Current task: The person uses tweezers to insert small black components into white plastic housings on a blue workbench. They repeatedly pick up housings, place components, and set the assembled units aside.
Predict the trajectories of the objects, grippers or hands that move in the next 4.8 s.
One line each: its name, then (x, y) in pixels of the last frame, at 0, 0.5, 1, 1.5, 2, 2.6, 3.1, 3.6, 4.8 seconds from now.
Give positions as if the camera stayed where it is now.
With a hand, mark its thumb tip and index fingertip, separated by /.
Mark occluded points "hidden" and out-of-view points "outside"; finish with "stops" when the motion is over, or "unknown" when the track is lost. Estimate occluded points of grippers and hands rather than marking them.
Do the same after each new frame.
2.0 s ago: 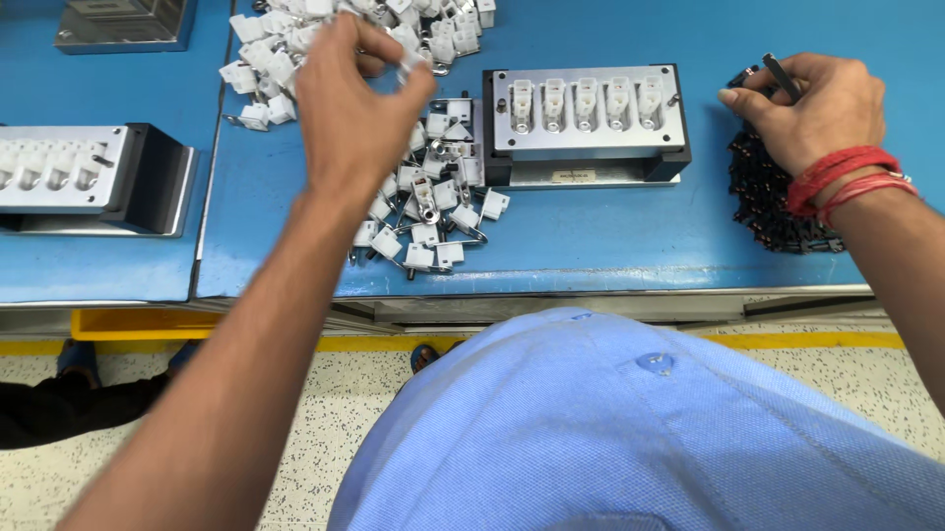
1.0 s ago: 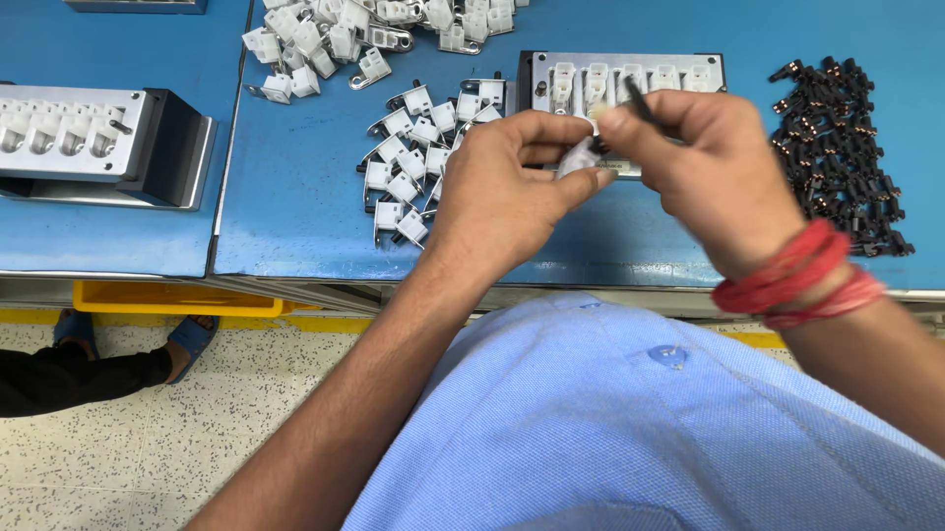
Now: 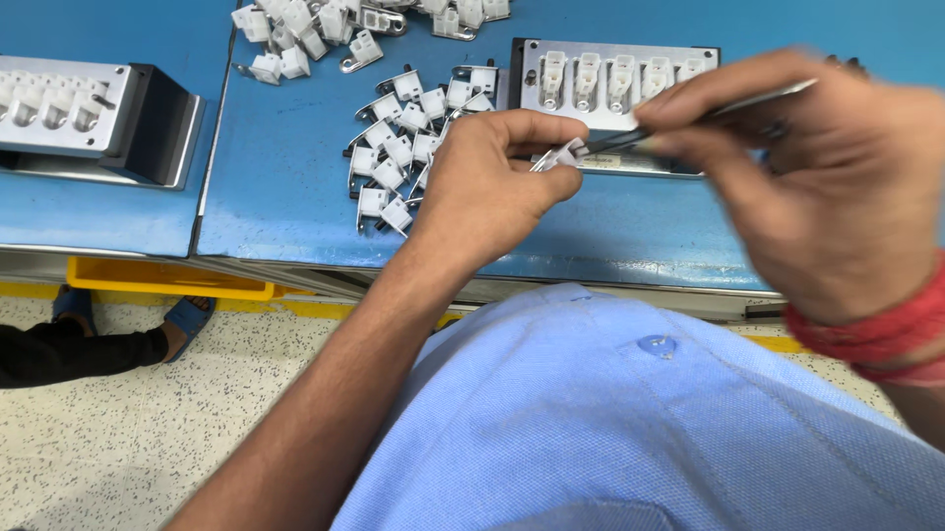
black metal tweezers: (694, 118) (710, 98) (786, 156) (862, 83) (827, 49) (756, 202) (670, 58) (675, 92) (768, 105)
white plastic housing with metal tab: (561, 156) (430, 37) hidden hidden hidden hidden hidden hidden hidden
white plastic housing with metal tab: hidden hidden hidden hidden outside outside (557, 102) (551, 126) (505, 89)
small black component with copper tip: hidden hidden hidden hidden hidden (657, 203) (609, 157) (561, 113) hidden
left hand: (564, 182)/(570, 141) (439, 65)/(459, 11) (448, 76)/(473, 20) (434, 9)/outside (431, 9)/outside outside (578, 112)/(592, 27) (554, 157)/(558, 109) (511, 92)/(513, 34)
right hand: (666, 130)/(680, 103) (683, 100)/(692, 72) (770, 147)/(772, 126) (832, 88)/(823, 86) (767, 81)/(795, 68) (675, 215)/(683, 194) (606, 92)/(619, 79) (649, 72)/(660, 53) (755, 120)/(766, 95)

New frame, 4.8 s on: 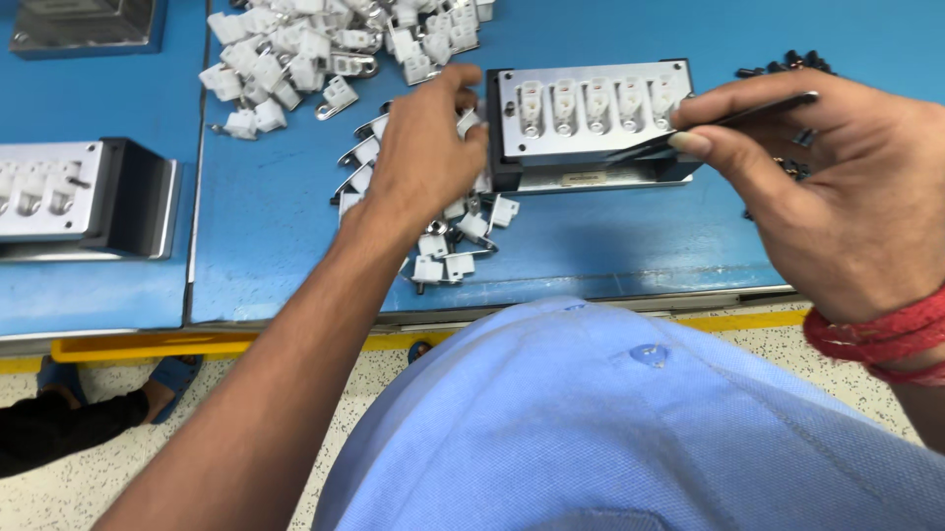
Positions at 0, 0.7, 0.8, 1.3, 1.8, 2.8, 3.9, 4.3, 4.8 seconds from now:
black metal tweezers: (709, 127) (783, 61) (785, 51) (658, 81) (635, 129) (638, 176) (590, 177) (595, 156) (671, 133)
white plastic housing with metal tab: hidden (413, 95) (405, 90) (495, 137) (512, 152) (535, 222) (484, 265) (519, 200) (490, 201)
small black component with copper tip: hidden hidden hidden (546, 117) (574, 139) hidden hidden hidden (501, 194)
left hand: (474, 126)/(470, 71) (419, 109)/(407, 82) (420, 107)/(402, 82) (489, 117)/(505, 101) (495, 125)/(531, 118) (569, 174)/(564, 217) (515, 192)/(531, 223) (479, 169)/(527, 168) (521, 214)/(519, 182)
right hand: (699, 142)/(707, 118) (734, 87)/(753, 78) (716, 63)/(737, 60) (564, 110)/(588, 92) (566, 168)/(583, 145) (574, 204)/(590, 175) (528, 225)/(543, 192) (529, 208)/(560, 189) (608, 160)/(617, 130)

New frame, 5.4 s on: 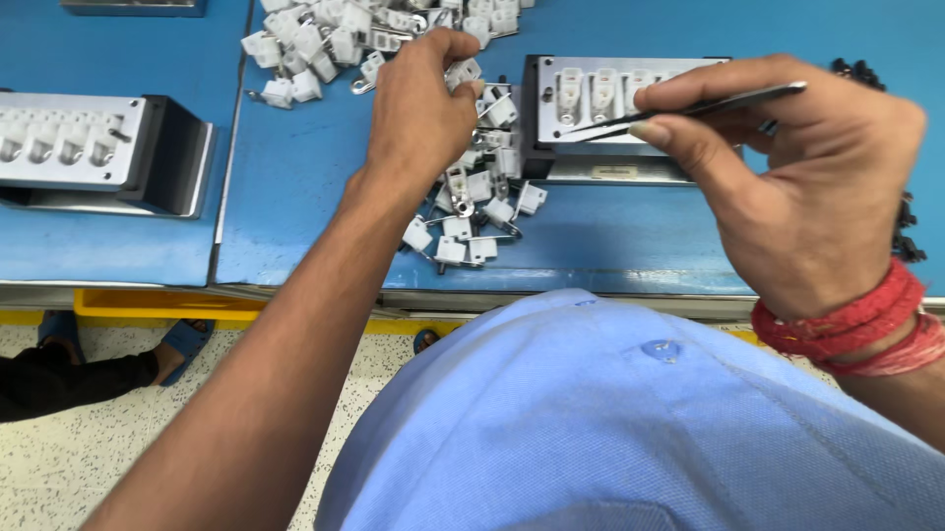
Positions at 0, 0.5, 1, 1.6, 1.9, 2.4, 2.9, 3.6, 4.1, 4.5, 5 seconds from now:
black metal tweezers: (684, 112) (793, 159) (807, 88) (661, 118) (665, 144) (683, 143) (714, 117) (892, 81) (850, 35) (673, 63) (604, 165)
white plastic housing with metal tab: hidden hidden (416, 14) (542, 122) (559, 166) (556, 175) (427, 68) hidden hidden hidden hidden
white plastic housing with metal tab: hidden hidden hidden hidden hidden hidden hidden (350, 57) (370, 78) (472, 123) (523, 152)
small black component with copper tip: hidden hidden hidden (565, 114) (567, 140) (570, 172) hidden hidden hidden hidden hidden
left hand: (476, 98)/(476, 52) (434, 88)/(459, 40) (442, 24)/(426, 5) (591, 173)/(553, 110) (601, 177)/(586, 127) (571, 195)/(573, 165) (454, 68)/(442, 32) (374, 71)/(343, 46) (380, 84)/(347, 74) (497, 134)/(471, 89) (547, 170)/(548, 132)
right hand: (651, 118)/(667, 95) (774, 161)/(762, 143) (752, 116)/(777, 108) (600, 91)/(598, 103) (594, 158)/(607, 156) (642, 157)/(660, 129) (661, 125)/(678, 106) (857, 84)/(851, 92) (800, 55)/(828, 57) (663, 118)/(663, 106) (581, 178)/(587, 153)

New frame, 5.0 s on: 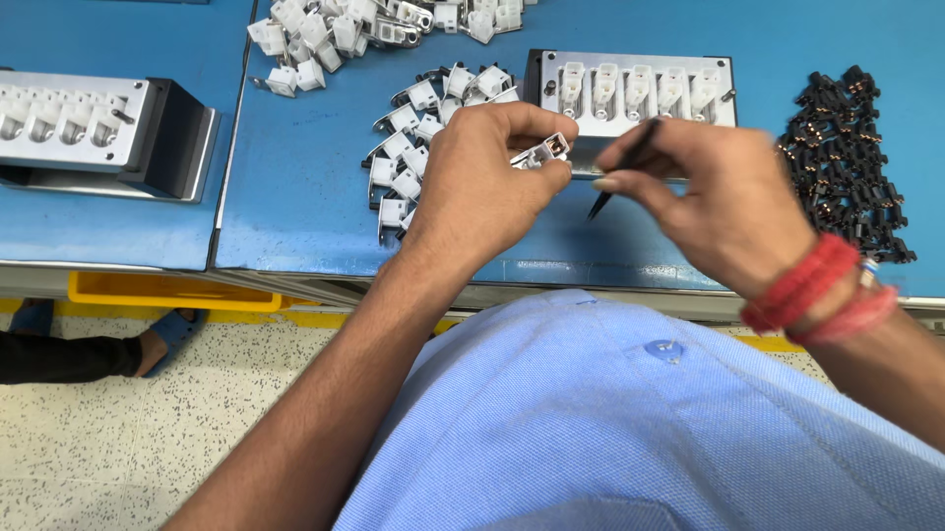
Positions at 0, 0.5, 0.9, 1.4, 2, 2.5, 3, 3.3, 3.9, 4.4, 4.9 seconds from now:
black metal tweezers: (623, 168) (632, 139) (689, 139) (898, 119) (886, 47) (916, 67) (912, 67) (890, 120) (788, 204) (708, 175) (721, 137)
white plastic housing with metal tab: (543, 152) (521, 173) hidden hidden hidden hidden hidden hidden hidden hidden hidden
white plastic housing with metal tab: hidden hidden hidden (393, 39) (438, 86) (533, 156) (572, 155) (565, 177) (627, 194) (581, 175) (532, 148)
small black component with copper tip: (555, 146) (542, 163) hidden hidden hidden hidden hidden hidden hidden hidden hidden
small black component with copper tip: hidden hidden hidden hidden hidden hidden hidden hidden (695, 200) (593, 171) hidden
left hand: (567, 171)/(569, 134) (540, 176)/(558, 139) (445, 110)/(426, 48) (405, 59)/(377, 21) (407, 40)/(438, 26) (520, 123)/(553, 104) (602, 165)/(595, 140) (590, 181)/(583, 157) (649, 223)/(650, 174) (606, 201)/(607, 162) (548, 169)/(548, 128)
right hand: (600, 180)/(606, 156) (612, 158)/(622, 136) (659, 146)/(675, 120) (849, 130)/(855, 141) (840, 63)/(856, 72) (873, 78)/(879, 83) (874, 68)/(894, 72) (831, 149)/(841, 144) (726, 218)/(711, 198) (678, 196)/(678, 175) (679, 151)/(689, 125)

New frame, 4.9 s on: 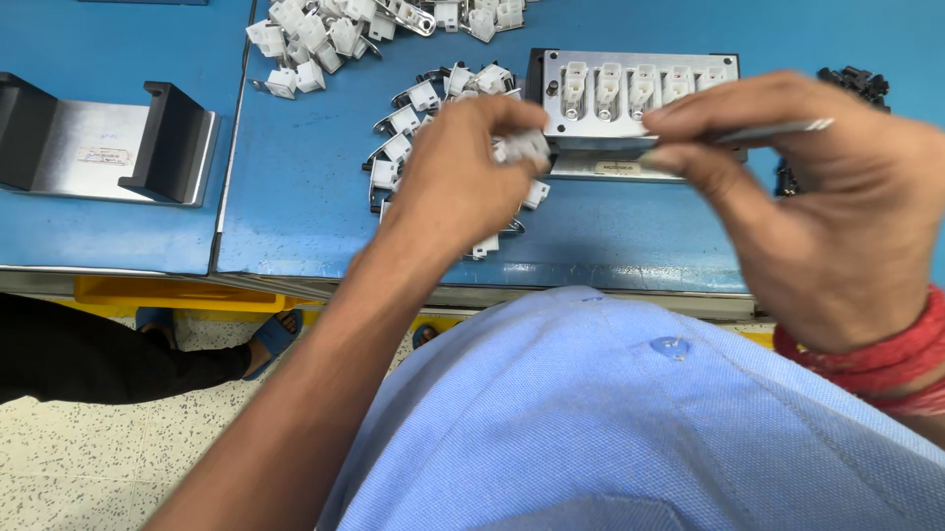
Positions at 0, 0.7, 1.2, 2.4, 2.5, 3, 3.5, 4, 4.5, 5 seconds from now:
black metal tweezers: (701, 139) (813, 247) (850, 283) (735, 241) (750, 231) (659, 179) (643, 191) (785, 141) (708, 240) (593, 136)
white plastic housing with metal tab: hidden hidden (299, 105) (548, 177) (559, 191) (566, 191) (534, 195) hidden hidden hidden
white plastic housing with metal tab: hidden hidden (328, 80) (328, 80) (328, 80) (328, 80) (328, 80) (328, 80) (330, 83) (516, 179)
small black component with copper tip: hidden hidden hidden (685, 228) (692, 217) (583, 184) (552, 193) hidden hidden hidden
left hand: (537, 170)/(537, 128) (338, 60)/(206, 4) (324, 135)/(272, 77) (567, 188)/(559, 150) (581, 201)/(579, 162) (589, 207)/(591, 160) (555, 204)/(562, 166) (383, 115)/(362, 70) (346, 87)/(333, 63) (528, 196)/(526, 146)
right hand: (659, 153)/(668, 127) outside (839, 239)/(822, 240) (689, 239)/(698, 218) (694, 231)/(700, 209) (623, 174)/(618, 166) (621, 184)/(624, 161) (759, 140)/(745, 135) (651, 254)/(685, 242) (551, 137)/(558, 152)

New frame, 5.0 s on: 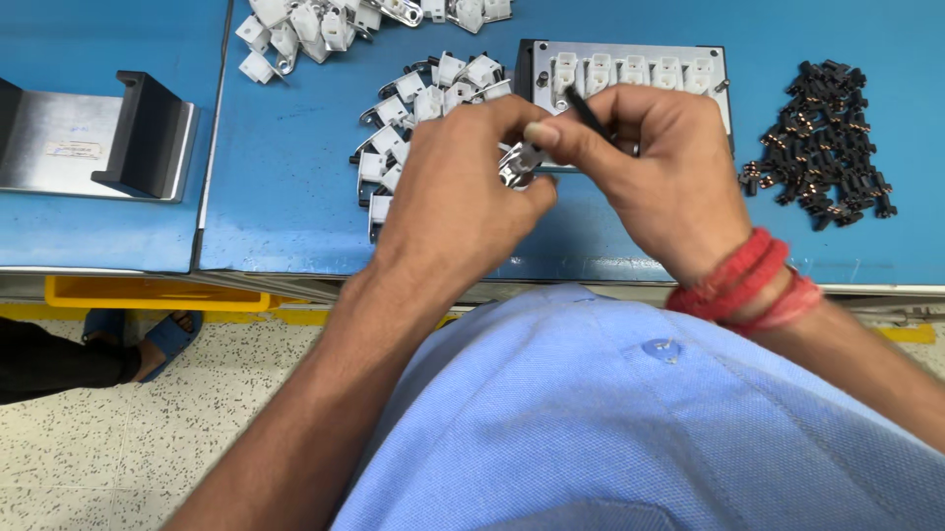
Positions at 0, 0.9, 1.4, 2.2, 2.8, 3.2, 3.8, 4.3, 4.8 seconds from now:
black metal tweezers: (594, 121) (646, 155) (695, 127) (722, 99) (768, 81) (732, 98) (689, 152) (770, 206) (691, 200)
white plastic housing with metal tab: (518, 162) (533, 176) (530, 166) (542, 152) (558, 155) (547, 158) (442, 122) hidden hidden
white plastic housing with metal tab: (257, 68) (257, 68) (257, 68) (257, 68) (257, 68) (257, 68) (257, 68) (247, 65) (425, 111)
small black component with copper tip: hidden (548, 171) (553, 163) (561, 146) (569, 149) (575, 152) hidden hidden hidden
left hand: (525, 183)/(523, 131) (545, 198)/(550, 156) (547, 190)/(556, 164) (573, 166)/(572, 144) (565, 143)/(582, 136) (573, 180)/(583, 138) (450, 143)/(426, 78) (298, 85)/(226, 58) (398, 132)/(412, 87)
right hand: (551, 121)/(557, 138) (605, 167)/(616, 141) (638, 144)/(644, 111) (673, 125)/(673, 94) (697, 99)/(695, 79) (669, 115)/(671, 89) (654, 160)/(664, 134) (733, 225)/(739, 232) (620, 217)/(620, 198)

